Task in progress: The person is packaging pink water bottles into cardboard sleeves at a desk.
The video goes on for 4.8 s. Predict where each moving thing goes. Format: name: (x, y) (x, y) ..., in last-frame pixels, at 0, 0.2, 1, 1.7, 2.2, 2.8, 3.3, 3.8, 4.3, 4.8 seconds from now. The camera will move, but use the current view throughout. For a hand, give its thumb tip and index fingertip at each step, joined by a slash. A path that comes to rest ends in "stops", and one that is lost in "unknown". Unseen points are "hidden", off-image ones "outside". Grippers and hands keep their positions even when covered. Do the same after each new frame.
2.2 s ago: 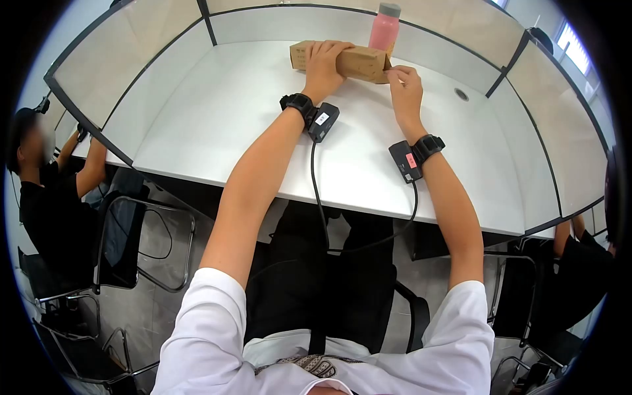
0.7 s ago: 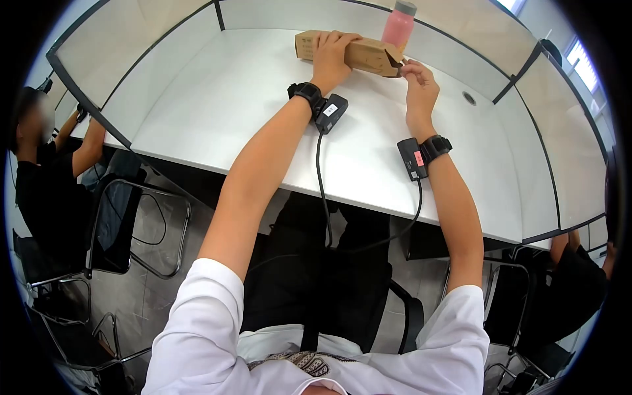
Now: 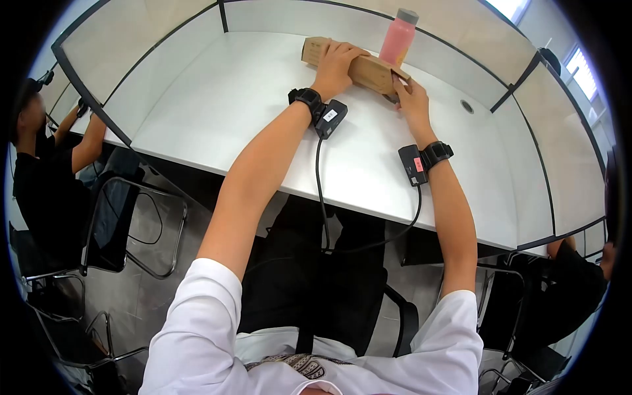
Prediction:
brown cardboard sleeve with green side: (355, 67) (358, 68) (346, 55) (329, 36) (323, 29) (338, 36) (348, 46) (362, 50) (361, 46) (358, 48)
plain pink bottle with gray cap: hidden hidden (407, 69) (455, 98) (447, 88) (449, 87) (453, 90) stops
left hand: (353, 74)/(367, 56) (351, 72)/(370, 57) (347, 63)/(358, 43) (333, 50)/(322, 21) (338, 40)/(299, 21) (338, 39)/(307, 27) (338, 38)/(322, 28) (360, 48)/(341, 32) (363, 48)/(329, 37) (362, 49)/(332, 39)
right hand: (395, 76)/(394, 78) (395, 73)/(396, 74) (429, 71)/(438, 70) (486, 81)/(499, 87) (446, 70)/(479, 73) (446, 69)/(481, 61) (372, 76)/(385, 50) (375, 73)/(384, 58) (376, 78)/(384, 60) (381, 77)/(385, 62)

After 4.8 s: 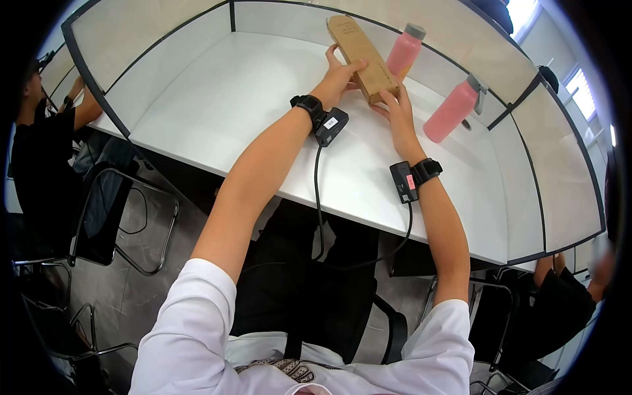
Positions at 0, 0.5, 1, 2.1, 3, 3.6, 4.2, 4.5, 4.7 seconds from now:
brown cardboard sleeve with green side: (363, 59) (364, 56) (361, 58) (364, 61) (343, 57) (346, 65) (342, 64) (348, 63) (349, 64)
left hand: (367, 61)/(339, 48) (369, 61)/(341, 51) (361, 53)/(339, 52) (367, 61)/(358, 50) (353, 65)/(349, 60) (350, 64)/(335, 56) (347, 64)/(332, 55) (349, 66)/(329, 50) (347, 66)/(322, 50)
right hand: (384, 90)/(389, 75) (386, 93)/(388, 75) (386, 100)/(389, 80) (383, 90)/(394, 80) (381, 99)/(381, 88) (391, 100)/(387, 91) (387, 80)/(413, 76) (379, 85)/(395, 83) (381, 87)/(397, 87)

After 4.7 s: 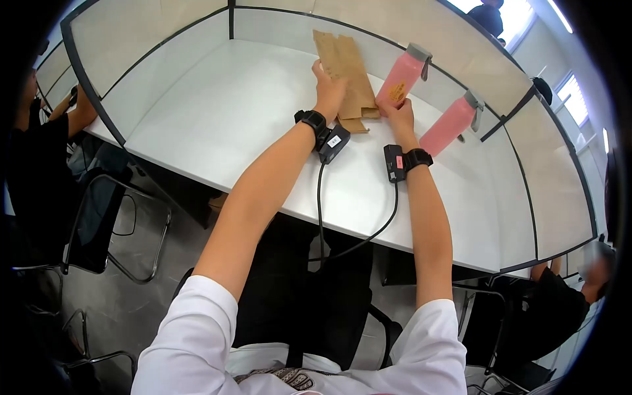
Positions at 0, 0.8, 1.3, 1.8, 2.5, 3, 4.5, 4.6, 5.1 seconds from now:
brown cardboard sleeve with green side: (348, 77) (351, 66) (357, 58) (359, 55) (355, 51) (326, 41) (349, 38) (349, 40) (365, 51)
pink bottle with yellow sticker and gray cap: (402, 78) (411, 93) (415, 95) (415, 96) (412, 94) (411, 94) (378, 84) (375, 84) (371, 90)
left hand: (346, 79)/(322, 62) (363, 78)/(352, 64) (370, 93)/(368, 82) (362, 89)/(359, 74) (357, 75)/(344, 60) (346, 74)/(331, 53) (362, 83)/(363, 68) (359, 83)/(367, 73) (362, 82)/(372, 87)
right hand: (378, 100)/(394, 100) (381, 116)/(396, 111) (385, 114)/(400, 109) (389, 116)/(402, 109) (386, 116)/(401, 109) (387, 116)/(401, 109) (379, 115)/(382, 95) (376, 116)/(381, 95) (380, 115)/(386, 94)

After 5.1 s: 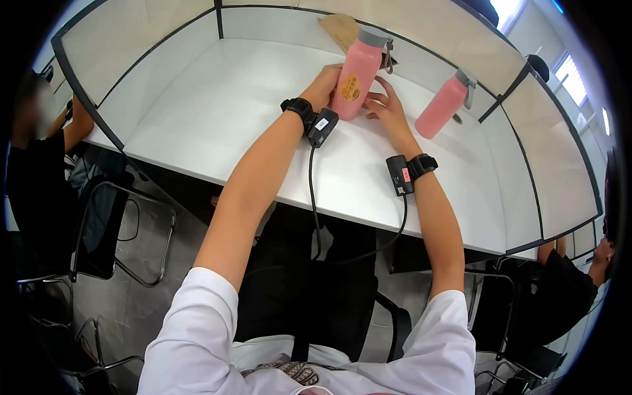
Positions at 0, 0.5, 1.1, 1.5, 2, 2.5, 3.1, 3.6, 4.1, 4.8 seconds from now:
brown cardboard sleeve with green side: (350, 38) (360, 40) (391, 60) (395, 65) (394, 62) (375, 76) (380, 73) stops
pink bottle with yellow sticker and gray cap: (357, 75) (357, 75) (357, 75) (357, 75) (369, 81) (350, 58) (338, 45) (275, 43) (230, 60) (86, 96)
left hand: (349, 69)/(360, 73) (353, 69)/(363, 76) (353, 64)/(363, 73) (344, 53)/(364, 66) (367, 102)/(378, 90) (361, 73)/(355, 57) (348, 78)/(329, 50) (294, 53)/(259, 34) (247, 39)/(207, 38) (109, 71)/(63, 102)
right hand: (369, 99)/(375, 78) (373, 96)/(379, 72) (384, 90)/(391, 81) (390, 94)/(397, 87) (390, 91)/(396, 84) (386, 90)/(386, 87) (403, 85)/(396, 84) (396, 86)/(387, 86) (394, 85)/(387, 82) (389, 86)/(384, 85)

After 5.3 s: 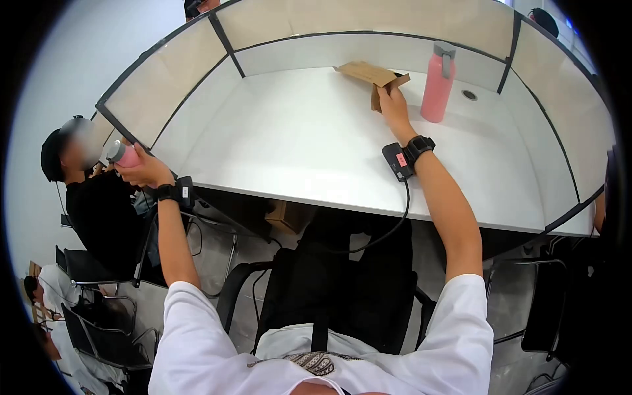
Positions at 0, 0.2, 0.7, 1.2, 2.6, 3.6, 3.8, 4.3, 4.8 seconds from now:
brown cardboard sleeve with green side: (372, 75) (371, 75) (369, 75) (370, 74) (370, 74) (371, 74) (366, 76) (359, 68) (331, 66)
left hand: (139, 143)/(116, 165) (131, 142)/(116, 158) (136, 146)/(132, 147) (137, 147)/(139, 143) (141, 150)/(152, 147) (136, 138)/(135, 134) (208, 94)/(209, 93) (322, 78)/(322, 80) (338, 69)/(331, 74)
right hand: (380, 85)/(381, 84) (379, 84)/(382, 82) (380, 84)/(381, 82) (380, 83)/(382, 81) (380, 83)/(382, 83) (383, 83)/(382, 83) (383, 83)/(381, 82) (378, 98)/(376, 94) (378, 99)/(365, 92)

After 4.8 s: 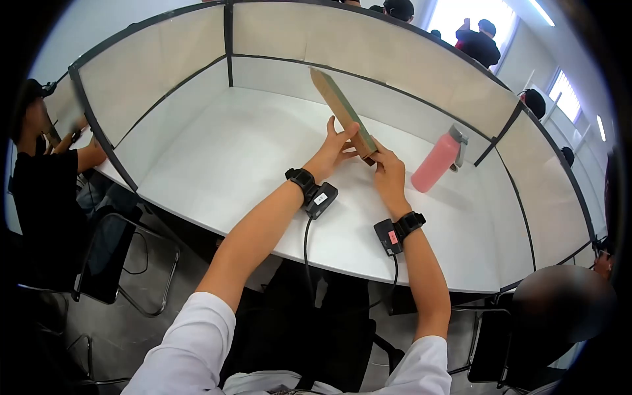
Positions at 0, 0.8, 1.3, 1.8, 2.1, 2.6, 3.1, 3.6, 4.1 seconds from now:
left hand: (356, 123)/(336, 119) (342, 118)/(329, 119) (344, 117)/(336, 118) (352, 127)/(337, 119) (346, 126)/(351, 124) (346, 134)/(348, 130) (355, 134)/(348, 124) (367, 139)/(343, 120) (367, 136)/(361, 130)
right hand: (380, 162)/(369, 152) (382, 154)/(384, 143) (376, 152)/(373, 142) (378, 151)/(374, 145) (374, 154)/(369, 143) (370, 157)/(370, 145) (370, 156)/(380, 142) (377, 152)/(385, 141) (372, 152)/(373, 141)

